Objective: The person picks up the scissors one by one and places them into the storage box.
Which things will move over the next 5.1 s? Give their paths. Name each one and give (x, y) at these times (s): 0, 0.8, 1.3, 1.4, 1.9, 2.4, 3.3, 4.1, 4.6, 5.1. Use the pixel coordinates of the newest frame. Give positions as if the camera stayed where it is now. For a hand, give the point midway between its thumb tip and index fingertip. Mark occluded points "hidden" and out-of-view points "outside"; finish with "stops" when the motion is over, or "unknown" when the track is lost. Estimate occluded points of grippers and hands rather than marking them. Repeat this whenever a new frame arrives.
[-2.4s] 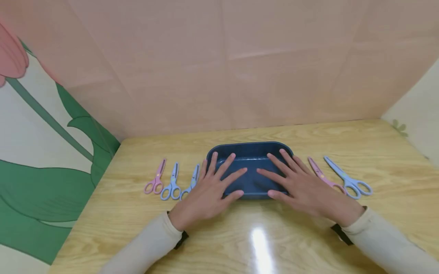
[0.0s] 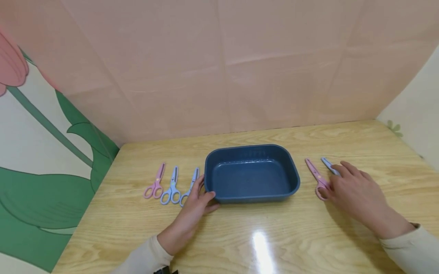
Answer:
right hand: (336, 191) (334, 188) (335, 187) (335, 186) (334, 183) (336, 183) (337, 175) (332, 175) (333, 178) (334, 180)

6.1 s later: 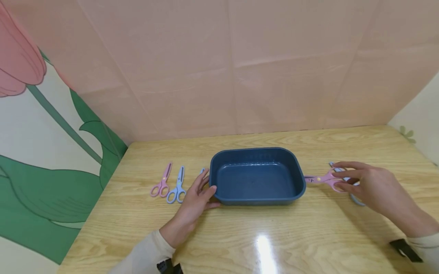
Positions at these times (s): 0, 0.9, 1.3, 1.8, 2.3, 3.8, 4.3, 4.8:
large pink scissors: (323, 180) (330, 169) (331, 164) (326, 162) (315, 164) (282, 175) (280, 181) (276, 184)
right hand: (342, 180) (351, 173) (355, 167) (348, 166) (334, 168) (298, 177) (295, 182) (293, 184)

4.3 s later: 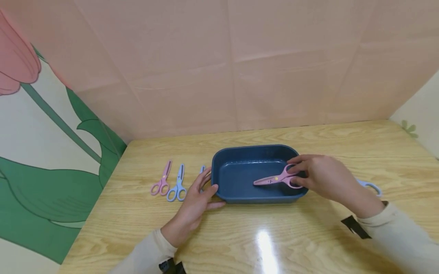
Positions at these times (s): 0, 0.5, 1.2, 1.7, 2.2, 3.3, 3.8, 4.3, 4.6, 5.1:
large pink scissors: (281, 178) (277, 181) (272, 184) stops
large blue scissors: (364, 183) (364, 183) (364, 183) (364, 183) (364, 183) (356, 181) (348, 182) (340, 182) (337, 182) (329, 182)
right hand: (296, 179) (294, 181) (300, 177) (329, 168) (351, 175) (374, 193) (372, 189) (362, 186) (356, 185) (346, 183)

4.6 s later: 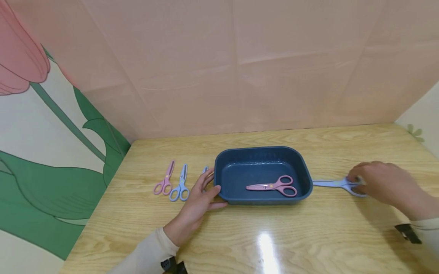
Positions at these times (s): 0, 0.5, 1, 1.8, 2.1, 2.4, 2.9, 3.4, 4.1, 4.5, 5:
large blue scissors: (339, 183) (331, 183) (331, 183) (332, 176) (331, 175) (331, 174) (331, 175) (332, 176) (336, 171) (335, 168) (337, 159)
right hand: (359, 188) (349, 186) (348, 187) (351, 176) (350, 175) (349, 173) (350, 174) (352, 178) (356, 172) (359, 166) (361, 160)

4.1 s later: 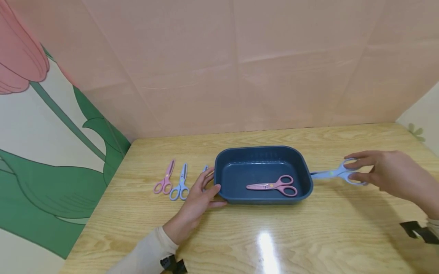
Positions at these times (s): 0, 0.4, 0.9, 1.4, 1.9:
large blue scissors: (338, 173) (339, 167) (340, 160) (325, 154) (298, 156)
right hand: (356, 172) (360, 166) (362, 160) (346, 154) (317, 156)

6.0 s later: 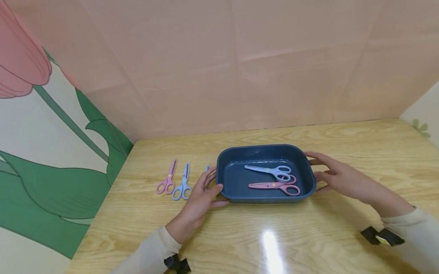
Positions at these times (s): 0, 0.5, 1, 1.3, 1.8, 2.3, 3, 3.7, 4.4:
small blue scissors: (208, 168) (208, 168) (208, 168) (208, 168) (208, 168) (208, 168) (206, 187) stops
left hand: (227, 176) (228, 176) (228, 176) (225, 175) (214, 173) (215, 186) (207, 196) (206, 202) (204, 199)

